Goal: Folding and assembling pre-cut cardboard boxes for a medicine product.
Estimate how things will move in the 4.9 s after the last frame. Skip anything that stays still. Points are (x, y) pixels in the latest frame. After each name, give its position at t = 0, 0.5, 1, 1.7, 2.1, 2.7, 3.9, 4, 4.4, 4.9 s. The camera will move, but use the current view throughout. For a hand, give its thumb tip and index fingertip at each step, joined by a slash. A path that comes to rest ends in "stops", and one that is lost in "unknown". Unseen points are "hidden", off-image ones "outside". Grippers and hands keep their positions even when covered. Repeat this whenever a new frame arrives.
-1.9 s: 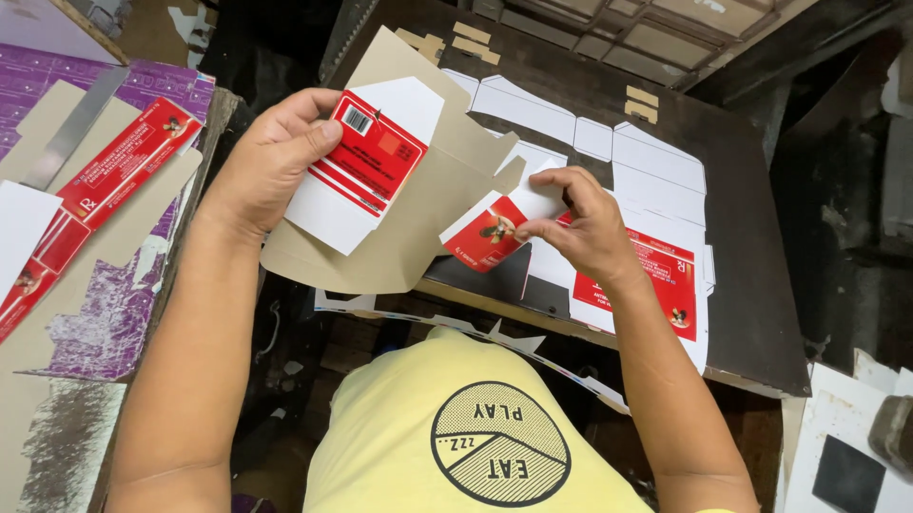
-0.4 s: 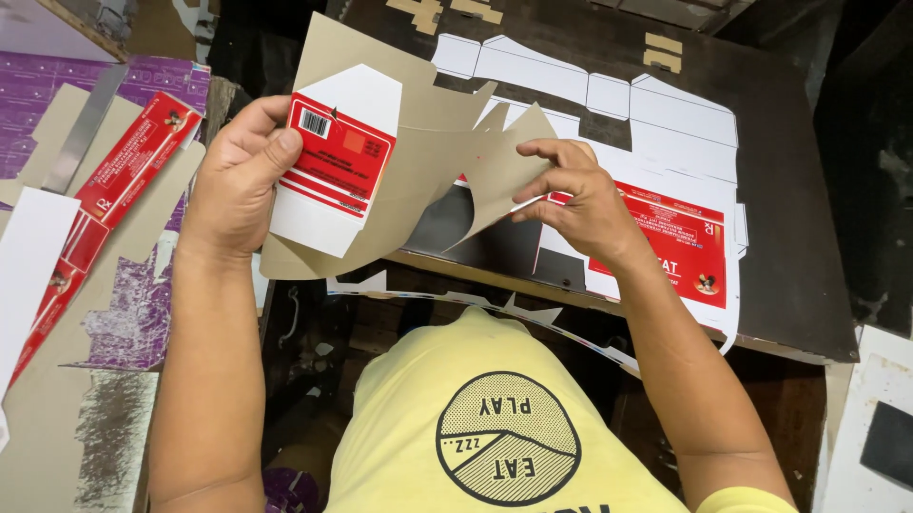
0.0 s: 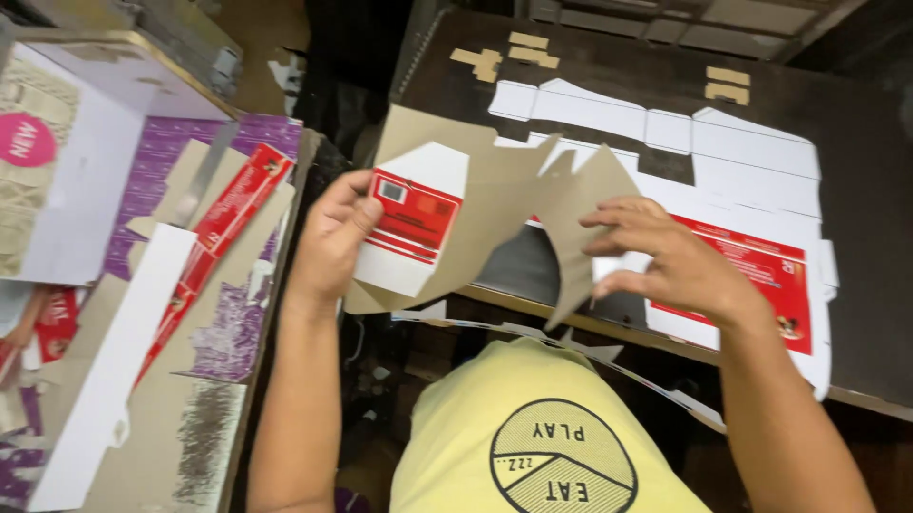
red and white Pyristat cardboard box blank: (485, 214) (571, 223) (629, 207) (803, 358) (763, 349) (805, 357) (761, 297) (765, 298) (761, 326) (715, 302)
left hand: (376, 200)/(389, 177) (453, 234)/(461, 202) (527, 268)/(523, 220) (748, 238)/(756, 199) (836, 226)/(822, 215) (771, 311)/(814, 215) (729, 297)/(711, 283) (729, 289)/(712, 284) (802, 314)/(804, 256) (640, 214)/(675, 249)
right hand: (596, 298)/(589, 256) (518, 266)/(555, 185) (564, 271)/(576, 259) outside outside outside outside outside (833, 370)/(840, 342) (856, 354)/(845, 331)

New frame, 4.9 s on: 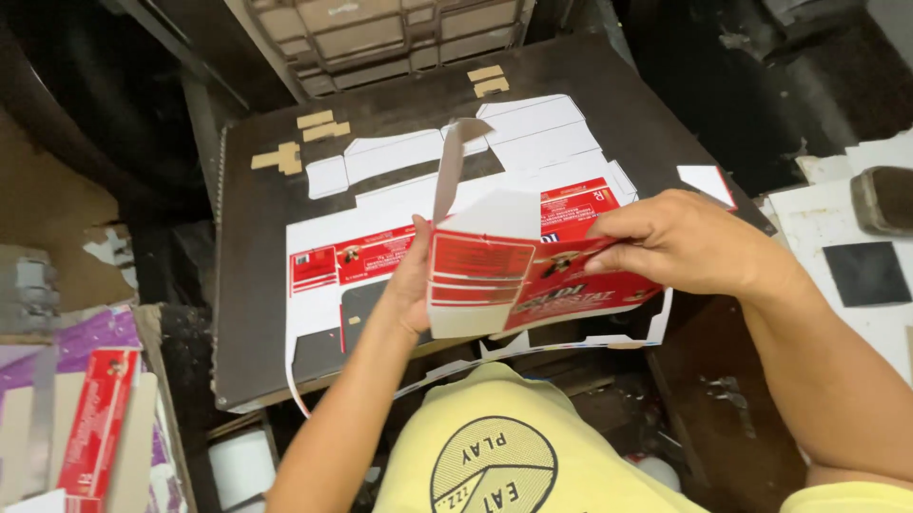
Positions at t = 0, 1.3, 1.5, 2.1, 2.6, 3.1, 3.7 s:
red and white Pyristat cardboard box blank: (506, 268) (433, 261) (431, 254) (434, 253) (413, 274) (425, 261) (396, 280)
left hand: (420, 222)/(474, 231) (351, 271)/(361, 231) (346, 270)/(345, 227) (330, 313)/(343, 260) (258, 344)/(239, 223) (285, 299)/(289, 241) (270, 239)/(271, 201)
right hand: (600, 263)/(587, 247) (491, 296)/(496, 265) (499, 277)/(510, 242) (453, 285)/(452, 236) (461, 298)/(439, 251) (461, 281)/(446, 250) (384, 271)/(356, 105)

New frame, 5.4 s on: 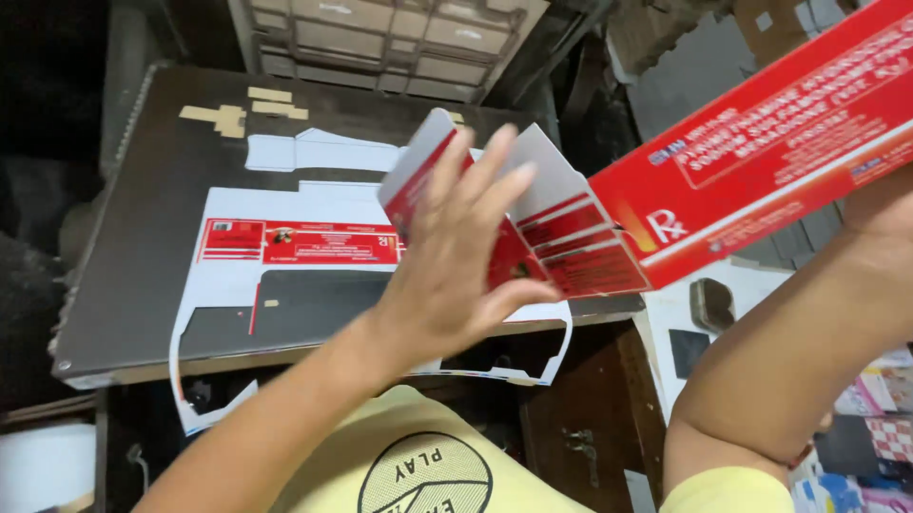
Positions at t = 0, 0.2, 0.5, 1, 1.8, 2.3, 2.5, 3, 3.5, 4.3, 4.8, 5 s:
red and white Pyristat cardboard box blank: hidden (634, 207) (630, 241) (579, 180) (349, 237) (285, 254) (283, 255) (308, 224) (329, 241) (334, 300) (310, 337) (326, 341)
left hand: (555, 288)/(514, 164) (581, 266)/(584, 88) (543, 237)/(558, 169) (466, 295)/(504, 316) (368, 339)/(375, 284) (334, 362)/(340, 306) (329, 366)/(333, 307) (274, 336)/(279, 289) (146, 420)/(207, 289) (96, 405)/(108, 322) (268, 423)/(206, 330) (273, 406)/(238, 384)

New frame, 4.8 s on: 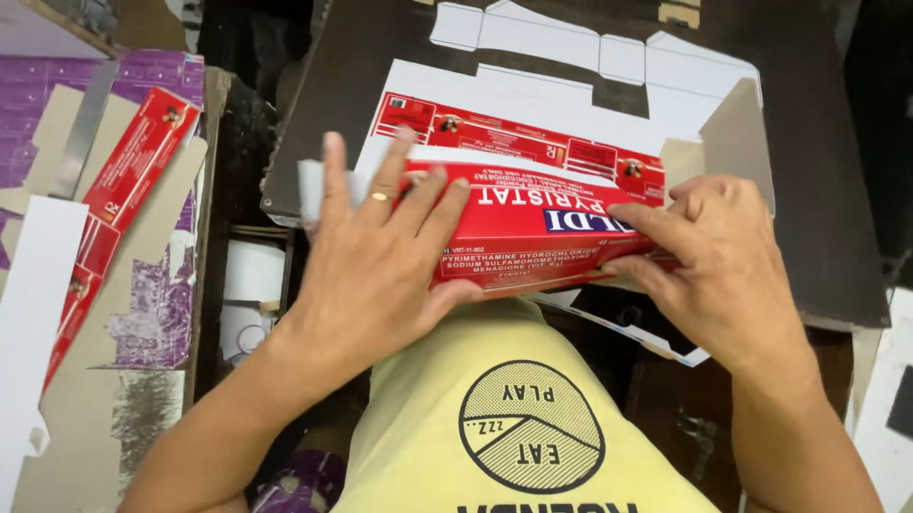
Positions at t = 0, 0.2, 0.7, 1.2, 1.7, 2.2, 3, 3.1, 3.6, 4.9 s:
red and white Pyristat cardboard box blank: (535, 228) (539, 238) (534, 233) (514, 246) (510, 251) (501, 252) (535, 216) (554, 207) (602, 231) (547, 221)
left hand: (476, 297)/(452, 188) (474, 283)/(451, 251) (449, 289)/(438, 239) (437, 285)/(412, 260) (419, 307)/(404, 248) (424, 294)/(394, 247) (430, 286)/(433, 256) (429, 287)/(433, 260) (439, 281)/(424, 232) (392, 216)/(398, 200)
right hand: (613, 273)/(619, 209) (600, 273)/(606, 221) (600, 259)/(598, 226) (603, 267)/(594, 240) (602, 275)/(595, 249) (596, 276)/(592, 257) (482, 290)/(518, 192) (462, 281)/(497, 181) (467, 299)/(467, 261) (567, 238)/(578, 163)

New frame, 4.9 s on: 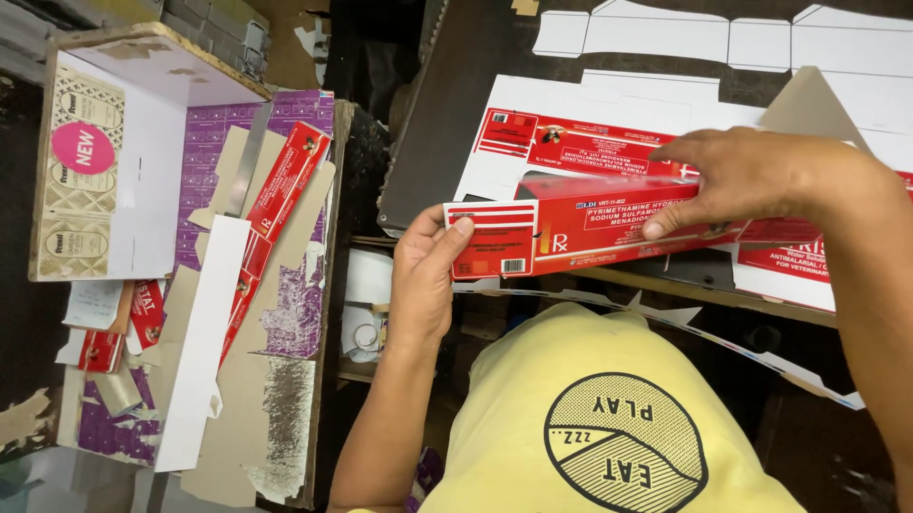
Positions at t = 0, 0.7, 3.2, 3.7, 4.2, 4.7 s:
red and white Pyristat cardboard box blank: (628, 221) (590, 200) (403, 271) (391, 345) (429, 315) (395, 339)
left hand: (464, 222)/(470, 205) (515, 281)/(431, 178) (417, 365)/(408, 340) (366, 438)/(362, 417) (352, 407)/(356, 375) (320, 475)/(308, 427)
right hand: (651, 238)/(664, 155) (624, 240)/(628, 154) (416, 351)/(398, 291) (427, 329)/(375, 263) (514, 282)/(480, 243) (534, 289)/(487, 246)

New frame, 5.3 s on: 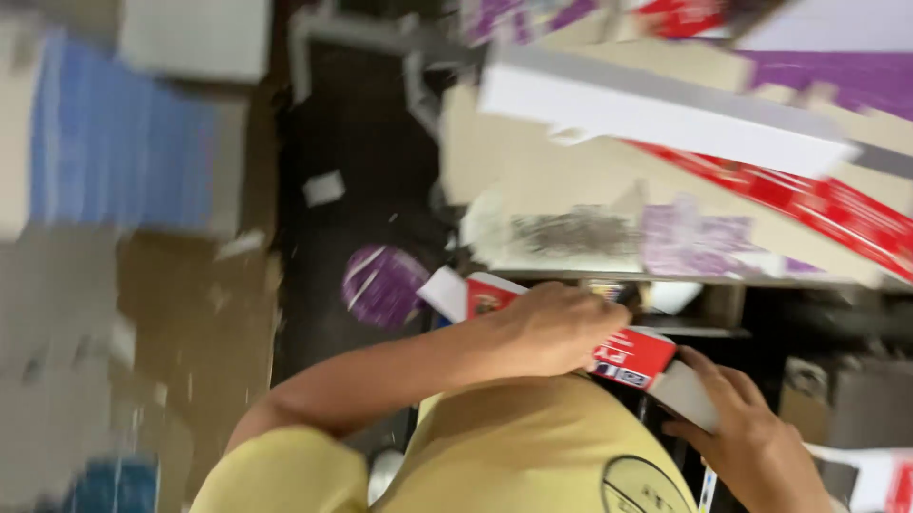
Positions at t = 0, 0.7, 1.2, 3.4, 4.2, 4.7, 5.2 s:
red and white Pyristat cardboard box blank: (621, 353) (233, 488) (151, 421) (207, 473) (233, 350) (233, 350) hidden
left hand: (588, 368)/(606, 319) (227, 473)/(223, 452) (158, 416)/(156, 414) (218, 460)/(211, 455) (321, 426)/(306, 411) (352, 426)/(365, 402) unknown
right hand: (663, 425)/(690, 348) outside/(539, 492) outside/(524, 471) outside/(556, 494) unknown

